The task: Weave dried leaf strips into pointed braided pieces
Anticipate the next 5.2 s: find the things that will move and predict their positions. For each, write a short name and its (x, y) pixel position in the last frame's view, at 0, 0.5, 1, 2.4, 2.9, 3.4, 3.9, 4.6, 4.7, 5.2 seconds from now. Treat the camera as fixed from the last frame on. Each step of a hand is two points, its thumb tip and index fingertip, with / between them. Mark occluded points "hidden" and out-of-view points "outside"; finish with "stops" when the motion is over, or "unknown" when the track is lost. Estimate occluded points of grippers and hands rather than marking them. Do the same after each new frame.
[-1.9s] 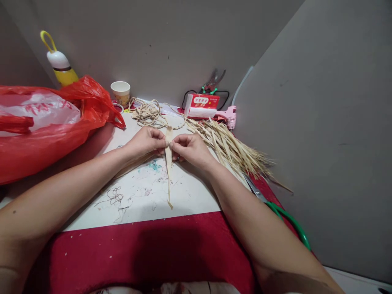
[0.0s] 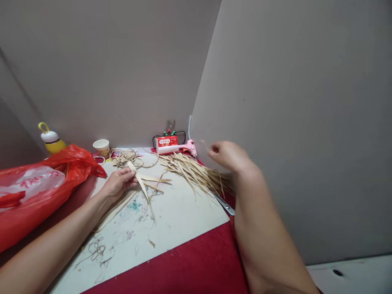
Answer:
narrow dried corn husk: (141, 184) (152, 191) (150, 198) (147, 185) (144, 183) (138, 184) (141, 191) hidden hidden hidden
pile of dried husk strips: (195, 173) (195, 173) (195, 173) (195, 173) (195, 173) (195, 173) (195, 173) (195, 173) (195, 173) (185, 171)
thin husk strip: hidden hidden hidden hidden (160, 166) (207, 137) hidden hidden hidden hidden
left hand: (136, 174)/(135, 174) (144, 179)/(140, 181) (148, 184)/(142, 185) (143, 175)/(139, 174) (145, 179)/(142, 178) (141, 173)/(136, 174) (146, 176)/(140, 178) (142, 184)/(144, 184) (142, 185)/(144, 185) (142, 187)/(146, 188)
right hand: (210, 154)/(210, 158) (149, 174)/(149, 177) (145, 184)/(148, 185) (149, 177)/(152, 177) (163, 160)/(165, 162) (202, 139)/(205, 141) (140, 177)/(145, 179) (182, 128)/(184, 134) (189, 130)/(192, 135) (179, 180)/(184, 157)

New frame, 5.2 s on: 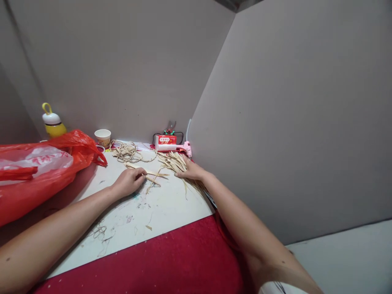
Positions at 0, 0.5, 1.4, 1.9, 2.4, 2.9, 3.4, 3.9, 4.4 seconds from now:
wide dried corn husk: (150, 172) (150, 172) (150, 172) (150, 172) (150, 172) (135, 170) (153, 171) (145, 171) (141, 175)
pile of dried husk strips: (183, 167) (186, 163) (189, 173) stops
left hand: (144, 177)/(147, 178) (151, 190)/(157, 186) (144, 182)/(151, 175) (137, 182)/(141, 182) (135, 174)/(141, 169) (124, 159)/(124, 153) (135, 176)/(136, 174) (136, 158)/(135, 157) (141, 163)/(136, 164)
right hand: (177, 175)/(182, 154) (187, 167)/(183, 157) (167, 175)/(164, 166) (167, 189)/(169, 196) (192, 164)/(191, 158) (141, 174)/(142, 173) (147, 166)/(149, 166) (140, 165)/(145, 166) (138, 167)/(141, 164)

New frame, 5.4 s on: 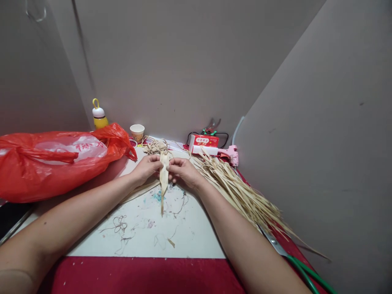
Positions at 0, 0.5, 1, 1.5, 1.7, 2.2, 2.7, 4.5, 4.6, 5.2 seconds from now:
wide dried corn husk: (164, 176) (174, 170) (167, 171) (168, 182) (167, 185) (162, 186) (162, 186) (166, 172) (166, 173) (170, 184)
thin husk strip: hidden hidden hidden hidden hidden hidden hidden (344, 149) (356, 145) hidden
left hand: (166, 167)/(165, 165) (161, 159)/(159, 153) (165, 157)/(162, 160) (171, 165)/(169, 157) (170, 160)/(167, 159) (169, 162)/(166, 162) (170, 165)/(165, 166) (161, 158)/(156, 157) (162, 159)/(157, 158) (172, 166)/(167, 163)
right hand: (164, 168)/(168, 168) (177, 157)/(178, 158) (166, 163)/(163, 163) (168, 160)/(171, 161) (166, 162)/(171, 163) (166, 163)/(170, 165) (168, 166)/(169, 169) (229, 132)/(228, 134) (227, 134)/(227, 136) (221, 139)/(219, 146)

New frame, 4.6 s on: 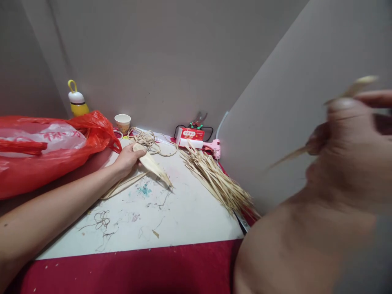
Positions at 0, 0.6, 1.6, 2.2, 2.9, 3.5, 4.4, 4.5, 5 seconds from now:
wide dried corn husk: (152, 166) (155, 177) (150, 178) (148, 181) (150, 182) (154, 179) (153, 161) (152, 161) (150, 174)
pile of dried husk strips: (216, 180) (216, 180) (206, 172) (205, 179) stops
thin husk strip: hidden hidden hidden hidden hidden hidden (184, 151) (209, 132) hidden
left hand: (148, 151)/(143, 150) (158, 159)/(152, 156) (153, 159)/(149, 157) (153, 162)/(152, 160) (155, 166)/(154, 166) (157, 163)/(153, 162) (147, 146)/(142, 146) (146, 146)/(141, 146) (156, 156)/(151, 157)
right hand: (212, 127)/(212, 129) (206, 131)/(204, 138) (215, 185)/(209, 164) (151, 166)/(155, 166) (153, 164)/(155, 170) (159, 162)/(160, 166) (184, 139)/(188, 145) (206, 132)/(208, 138) (222, 157)/(219, 157)

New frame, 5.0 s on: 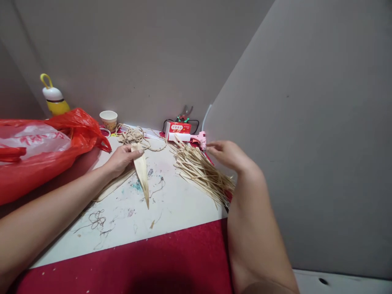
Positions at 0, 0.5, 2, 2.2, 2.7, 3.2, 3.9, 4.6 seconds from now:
wide dried corn husk: (141, 171) (142, 178) (143, 178) (144, 177) (148, 172) (133, 160) (135, 167) (141, 172)
thin husk strip: hidden hidden hidden hidden (158, 168) (197, 125) hidden hidden
left hand: (147, 152)/(142, 154) (149, 159)/(146, 159) (145, 165)/(146, 165) (146, 166)/(145, 165) (152, 164)/(151, 165) (140, 149)/(136, 150) (146, 156)/(145, 155) unknown
right hand: (207, 148)/(205, 149) (145, 160)/(148, 164) (147, 166)/(148, 168) (148, 165)/(148, 168) (159, 156)/(160, 158) (191, 128)/(197, 134) (154, 159)/(154, 162) (145, 162)/(148, 164)

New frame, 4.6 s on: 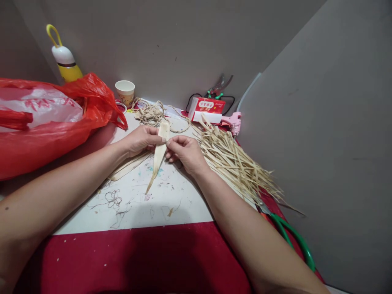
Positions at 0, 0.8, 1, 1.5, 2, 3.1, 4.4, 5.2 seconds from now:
wide dried corn husk: (159, 154) (159, 159) (164, 158) (160, 145) (153, 143) (158, 151) (164, 159) (171, 147)
thin husk strip: hidden hidden hidden (184, 133) (308, 102) hidden hidden hidden
right hand: (165, 142)/(168, 146) (166, 147)/(168, 151) (169, 146)/(171, 149) (185, 128)/(187, 130) (304, 97)/(311, 102) (162, 141)/(166, 144) (169, 148)/(171, 152) (186, 130)/(189, 135)

